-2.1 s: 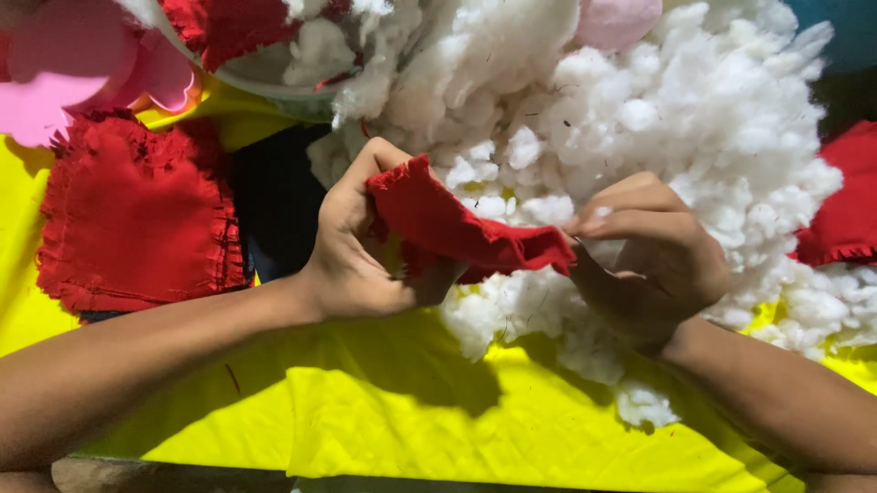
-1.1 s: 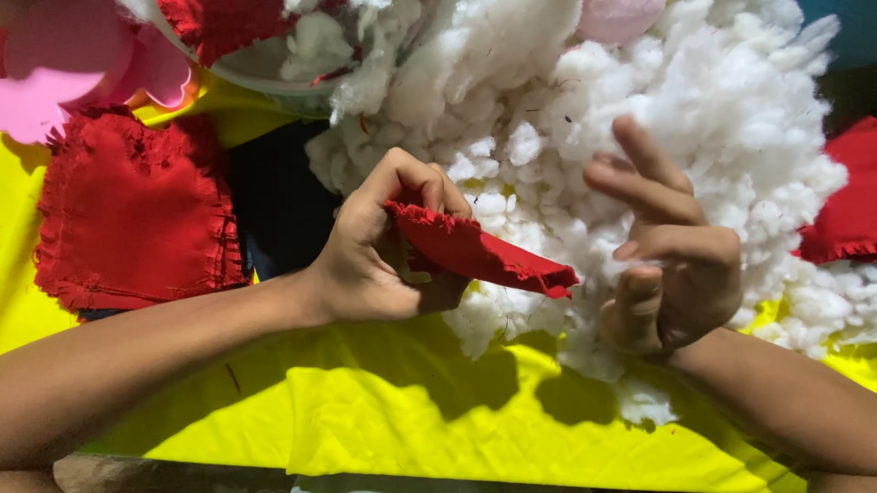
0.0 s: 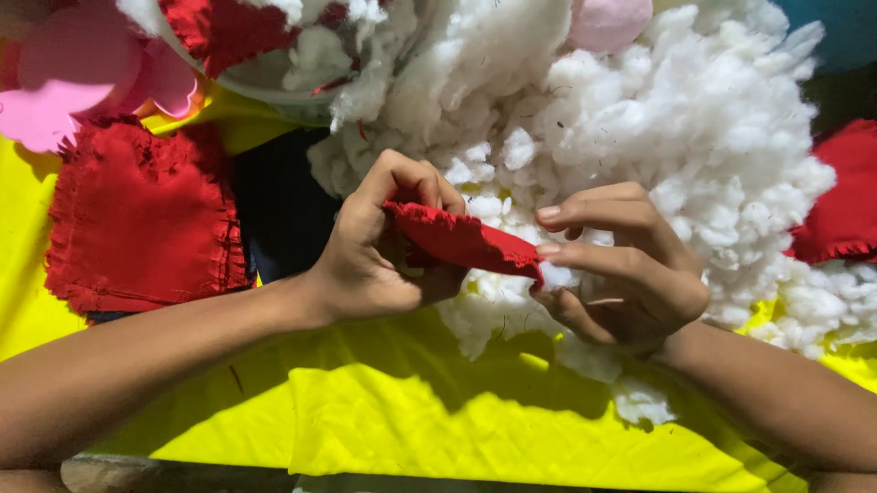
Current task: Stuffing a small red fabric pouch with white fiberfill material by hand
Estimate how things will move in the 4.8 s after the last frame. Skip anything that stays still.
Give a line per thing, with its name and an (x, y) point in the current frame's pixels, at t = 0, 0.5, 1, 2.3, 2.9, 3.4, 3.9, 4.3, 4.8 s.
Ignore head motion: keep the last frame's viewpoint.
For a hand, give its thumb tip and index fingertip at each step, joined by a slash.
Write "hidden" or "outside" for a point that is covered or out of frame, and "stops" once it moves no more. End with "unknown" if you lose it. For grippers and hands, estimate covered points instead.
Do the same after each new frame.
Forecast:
small red fabric pouch: (459, 240) (459, 230) (463, 223) (467, 224) (477, 224) (473, 213) (471, 198) (466, 201) (466, 207)
white fiberfill tuft: (556, 274) (556, 261) (539, 249) (519, 267) (524, 269) (534, 251) (502, 257) (494, 265) (498, 273)
left hand: (468, 265)/(432, 211) (469, 254)/(443, 192) (462, 248)/(443, 176) unknown
right hand: (553, 285)/(547, 250) (552, 270)/(581, 259) (545, 261)/(551, 254) (520, 269)/(536, 250) (524, 267)/(541, 252) (538, 263)/(565, 236) (506, 272)/(512, 257) (504, 280)/(512, 268) (518, 300)/(514, 266)

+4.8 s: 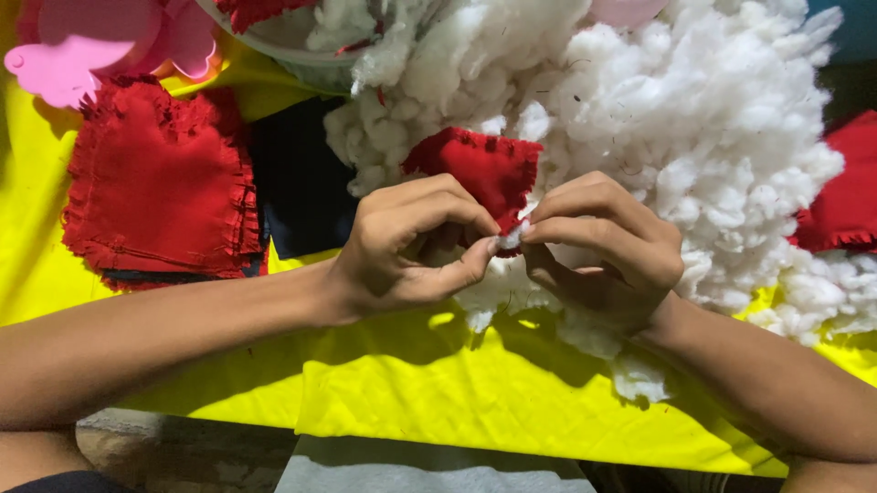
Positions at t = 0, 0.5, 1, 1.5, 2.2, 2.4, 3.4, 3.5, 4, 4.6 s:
small red fabric pouch: (482, 171) (496, 182) (497, 184) (532, 233) (503, 221) (484, 199) (484, 195) (488, 213) (492, 228) (493, 203)
white fiberfill tuft: (511, 238) (512, 252) (525, 276) hidden hidden hidden hidden hidden hidden hidden
left hand: (495, 236)/(491, 233) (505, 250)/(495, 239) (504, 258)/(499, 246) (451, 232)/(425, 85) (472, 236)/(451, 189) (465, 225)/(429, 178) (471, 216)/(434, 175) (477, 243)/(439, 191) (490, 277)/(450, 202) (489, 246)/(447, 160)
right hand: (531, 263)/(527, 232) (505, 261)/(518, 237) (500, 275)/(505, 254) (553, 298)/(578, 288) (509, 270)/(514, 255) (525, 242)/(543, 240) (562, 252)/(563, 229) (552, 262)/(553, 243) (524, 264)/(539, 252) (512, 277)/(527, 261)

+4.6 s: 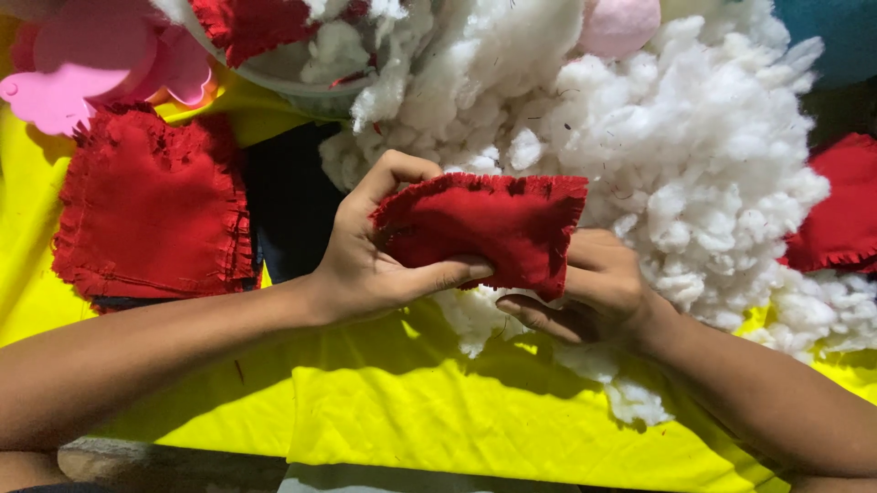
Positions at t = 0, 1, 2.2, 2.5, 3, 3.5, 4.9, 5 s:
small red fabric pouch: (486, 229) (489, 250) (482, 264) (484, 263) (481, 254) (484, 260) (478, 255) (474, 250)
left hand: (483, 271)/(440, 187) (483, 275)/(481, 247) (476, 257)/(484, 258) (480, 255)/(470, 268) (467, 235)/(474, 228) (471, 242)/(476, 246) (467, 231)/(470, 228) (459, 222)/(458, 229)
right hand: (506, 301)/(521, 285) (517, 291)/(535, 283) (526, 299)/(535, 301) (503, 302)/(520, 286) (511, 287)/(518, 269) (505, 292)/(521, 272) (510, 285)/(520, 271) (513, 288)/(523, 274)

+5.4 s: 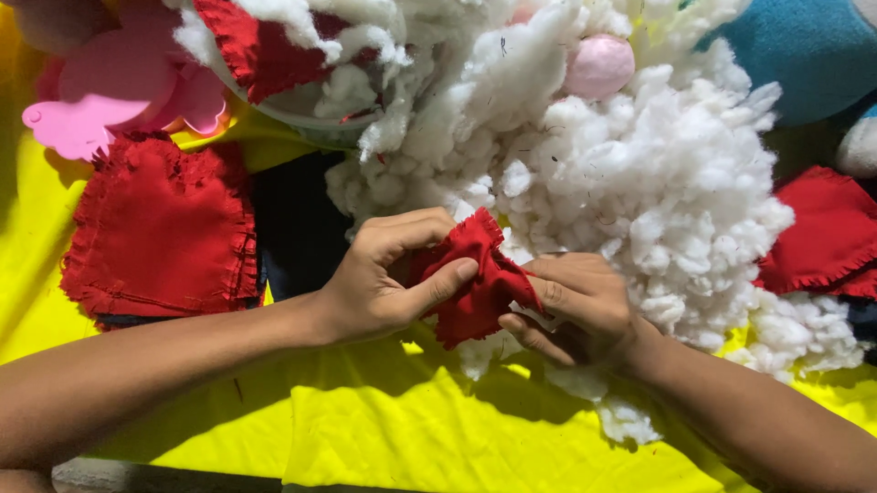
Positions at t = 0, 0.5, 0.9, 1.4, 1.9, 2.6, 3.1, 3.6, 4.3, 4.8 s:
small red fabric pouch: (473, 278) (478, 281) (484, 282) (478, 262) (479, 259) (478, 255) (479, 258) (476, 258) (454, 186) (462, 187)
left hand: (471, 262)/(466, 265) (475, 269)/(472, 269) (481, 291)/(484, 255) (475, 276)/(464, 224) (474, 296)/(464, 221) (481, 301)/(468, 222) (478, 291)/(465, 227) (478, 288)/(463, 227) (443, 217)/(377, 173) (466, 272)/(475, 202)
right hand: (505, 318)/(502, 282) (498, 313)/(522, 300) (490, 319)/(515, 306) (493, 314)/(518, 295) (503, 306)/(521, 291) (512, 306)/(520, 294) (507, 305)/(515, 288) (508, 306)/(513, 290) (495, 271)/(505, 260) (523, 304)/(521, 291)

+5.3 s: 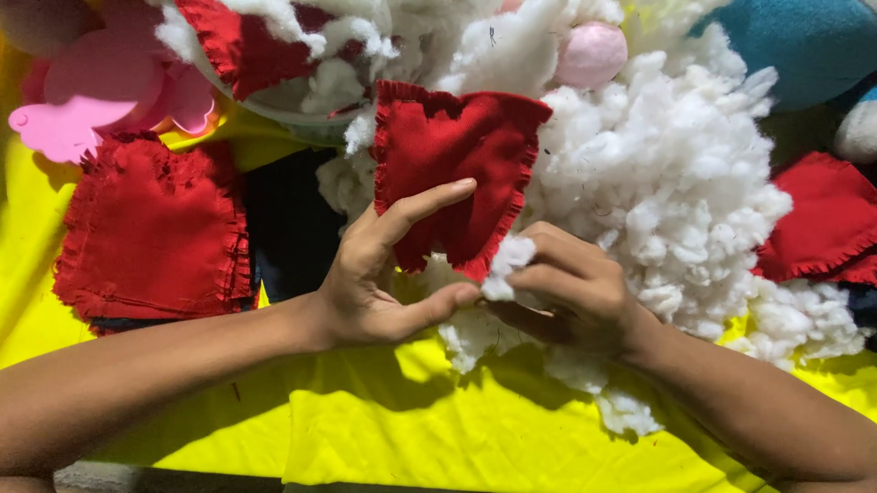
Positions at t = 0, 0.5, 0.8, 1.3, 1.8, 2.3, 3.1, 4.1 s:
small red fabric pouch: (455, 175) (469, 185) (442, 169) (464, 194) (460, 233) (463, 232) (466, 238) (469, 252)
white fiberfill tuft: (507, 266) (518, 278) (543, 264) (586, 238) (591, 259) (546, 246) (550, 234) hidden
left hand: (476, 288)/(465, 187) (484, 283)/(478, 202) (480, 292)/(449, 173) (468, 284)/(471, 233) (441, 250)/(453, 278) (459, 262)/(462, 275) (467, 257)/(476, 273) (461, 281)/(468, 277)
right hand: (485, 302)/(506, 285) (510, 292)/(518, 263) (502, 293)/(472, 273) (562, 264)/(569, 247) (585, 279)/(605, 277) (547, 257)/(558, 259) (547, 256)/(575, 231) (535, 292)/(520, 263)

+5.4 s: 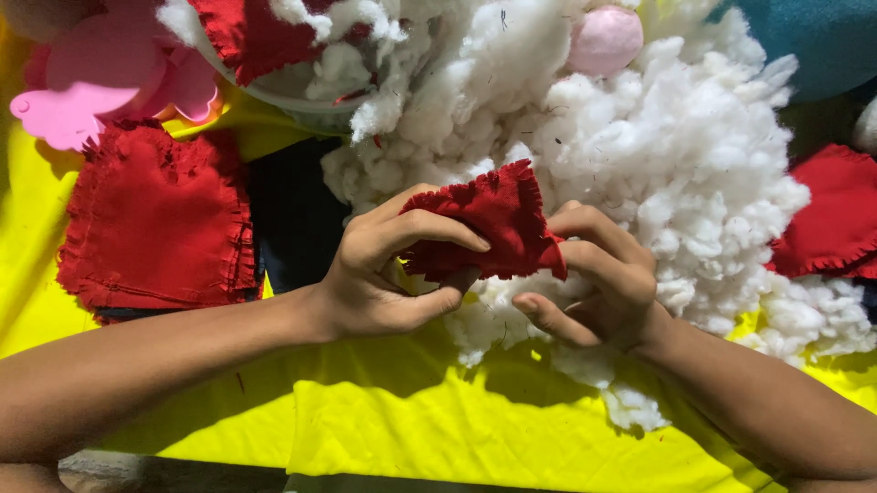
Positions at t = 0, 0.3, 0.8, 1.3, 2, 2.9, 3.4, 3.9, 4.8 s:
small red fabric pouch: (486, 226) (486, 231) (475, 247) (472, 246) (462, 246) (456, 172) (452, 213) (481, 243) (475, 265)
white fiberfill tuft: hidden hidden hidden hidden hidden hidden (596, 236) (610, 258) (548, 248)
left hand: (462, 277)/(478, 242) (460, 271)/(475, 226) (457, 231)/(466, 210) (468, 243)/(468, 222) (451, 232)/(443, 205) (493, 287)/(391, 120) (477, 265)/(429, 159) (468, 266)/(444, 212) (468, 306)/(471, 230)
right hand: (525, 296)/(535, 261) (511, 308)/(515, 265) (511, 300)/(508, 266) (491, 307)/(501, 270) (521, 281)/(516, 269) (508, 290)/(504, 266) (596, 254)/(599, 262) (608, 254)/(640, 252) (554, 260)/(618, 242)

